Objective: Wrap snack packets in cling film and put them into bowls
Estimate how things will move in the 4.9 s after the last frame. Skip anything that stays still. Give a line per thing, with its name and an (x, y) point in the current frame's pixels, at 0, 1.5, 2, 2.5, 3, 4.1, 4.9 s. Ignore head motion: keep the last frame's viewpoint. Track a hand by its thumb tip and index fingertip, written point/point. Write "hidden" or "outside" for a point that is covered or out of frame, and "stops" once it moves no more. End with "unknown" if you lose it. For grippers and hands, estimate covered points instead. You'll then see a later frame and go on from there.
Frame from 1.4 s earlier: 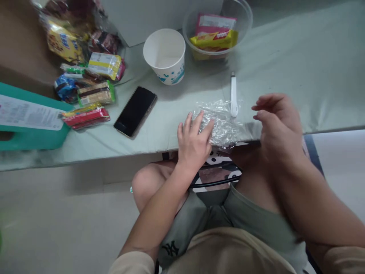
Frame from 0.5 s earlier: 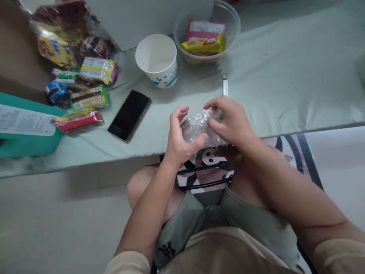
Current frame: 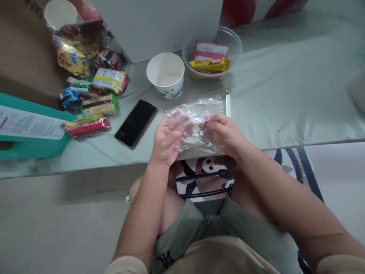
clear cling film sheet: (195, 126) (191, 127) (195, 134) (195, 133) (193, 134) hidden hidden
left hand: (186, 127)/(179, 115) (180, 130)/(168, 112) (185, 133)/(179, 115) (192, 137)/(195, 123) (189, 137)/(193, 123) (176, 128)/(181, 131) (169, 122)/(176, 122)
right hand: (203, 125)/(208, 123) (200, 127)/(206, 119) (199, 131)/(196, 123) (192, 142)/(200, 146) (195, 136)/(198, 121) unknown

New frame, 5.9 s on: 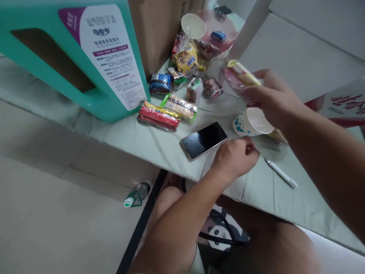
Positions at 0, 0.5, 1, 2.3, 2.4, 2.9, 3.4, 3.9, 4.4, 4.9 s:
white utility knife: (282, 174) (282, 174) (284, 170) (291, 164) (301, 167) (306, 161) stops
pink and yellow wafer packets: (242, 78) (260, 151) (262, 152) (251, 153) (253, 157) (260, 161) (258, 163) (261, 161) (267, 161) (264, 160)
clear cling film sheet: hidden (265, 152) (268, 155) (257, 153) (258, 157) (266, 160) (264, 161) (264, 153) (266, 155) (267, 158)
left hand: (255, 151)/(255, 152) (283, 152)/(267, 147) (272, 159)/(258, 136) (252, 158)/(244, 149) (251, 160)/(244, 154) (262, 166)/(263, 166) (262, 165)/(262, 165) (266, 142)/(252, 145) (245, 139)/(239, 139) (249, 146)/(245, 147)
right hand: (245, 92)/(243, 81) (277, 160)/(259, 160) (283, 174)/(283, 174) (287, 167)/(283, 164) (288, 166)/(283, 160) (269, 167)/(265, 152) (263, 163)/(262, 153) (278, 163)/(272, 162) (296, 166)/(292, 166) (290, 170)/(286, 170)

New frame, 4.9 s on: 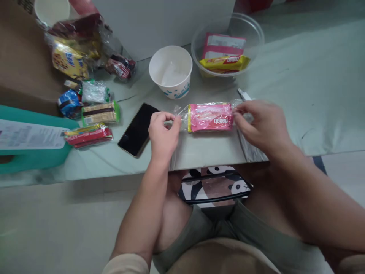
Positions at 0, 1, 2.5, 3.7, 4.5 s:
pink and yellow wafer packets: (210, 117) (213, 121) (306, 96) (224, 47) (224, 47)
clear cling film sheet: (202, 117) (201, 135) (201, 139) (200, 142) (213, 131)
left hand: (178, 116)/(175, 120) (157, 114)/(146, 110) (160, 108)/(160, 116) (173, 106)/(171, 117) (162, 100)/(163, 107)
right hand: (234, 116)/(233, 117) (247, 118)/(244, 120) (320, 99)/(288, 77) (218, 93)/(215, 61) (277, 90)/(283, 88)

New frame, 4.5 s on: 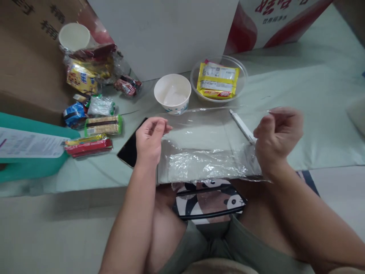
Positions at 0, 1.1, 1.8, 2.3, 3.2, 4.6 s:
clear cling film sheet: (208, 146) (200, 146) (201, 146) (198, 146) (204, 137) (209, 127)
left hand: (165, 119)/(165, 123) (158, 127)/(155, 131) (166, 132)/(160, 136) (164, 149)/(148, 148) (158, 122)/(162, 124) (184, 122)/(184, 129)
right hand: (259, 115)/(265, 113) (242, 124)/(255, 133) (239, 125)/(248, 121) (236, 118)/(245, 120) unknown

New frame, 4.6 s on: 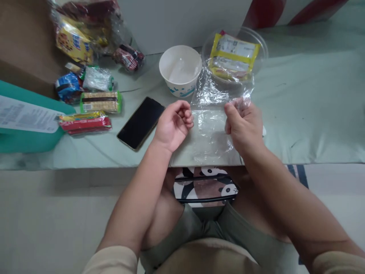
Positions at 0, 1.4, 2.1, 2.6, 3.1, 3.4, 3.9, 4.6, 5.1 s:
clear cling film sheet: (218, 110) (209, 118) (212, 119) (205, 118) (211, 119) (201, 119) (208, 110) (212, 135) (204, 133)
left hand: (191, 102)/(190, 111) (205, 112)/(199, 118) (199, 105)/(200, 111) (169, 90)/(181, 104) (175, 89)/(190, 105) (195, 104)/(193, 112) (200, 132)/(200, 132) (202, 144)/(199, 141) (199, 123)/(192, 110)
right hand: (222, 102)/(226, 114) (209, 120)/(217, 127) (211, 118)/(221, 125) (213, 119)/(221, 129) (221, 116)/(225, 127) (214, 119)/(217, 128) (224, 122)/(230, 126) (224, 149)/(225, 138) (220, 120)/(229, 111)

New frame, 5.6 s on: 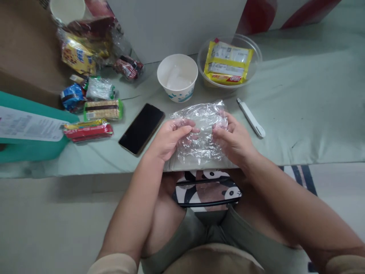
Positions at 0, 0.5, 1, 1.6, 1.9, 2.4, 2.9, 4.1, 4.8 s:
clear cling film sheet: (200, 132) (198, 130) (201, 132) (198, 129) (208, 124) (203, 130) (210, 99) hidden hidden
green-edged cracker packet bundle: (103, 110) (103, 110) (103, 110) (103, 110) (103, 110) (103, 110) (103, 110) (103, 110) (101, 89)
left hand: (196, 127)/(191, 125) (189, 122)/(187, 126) (181, 121)/(182, 123) (182, 134)/(182, 120) (193, 129)/(191, 120) (200, 131)/(205, 120) (173, 114)/(169, 113) (149, 112)/(144, 115) (120, 118)/(122, 126)
right hand: (208, 130)/(214, 115) (207, 129)/(209, 132) (223, 123)/(220, 124) (206, 133)/(211, 125) (212, 127)/(220, 129) (204, 132)/(210, 122) (213, 102)/(217, 103) (136, 59)/(140, 61) (112, 99)/(107, 80)

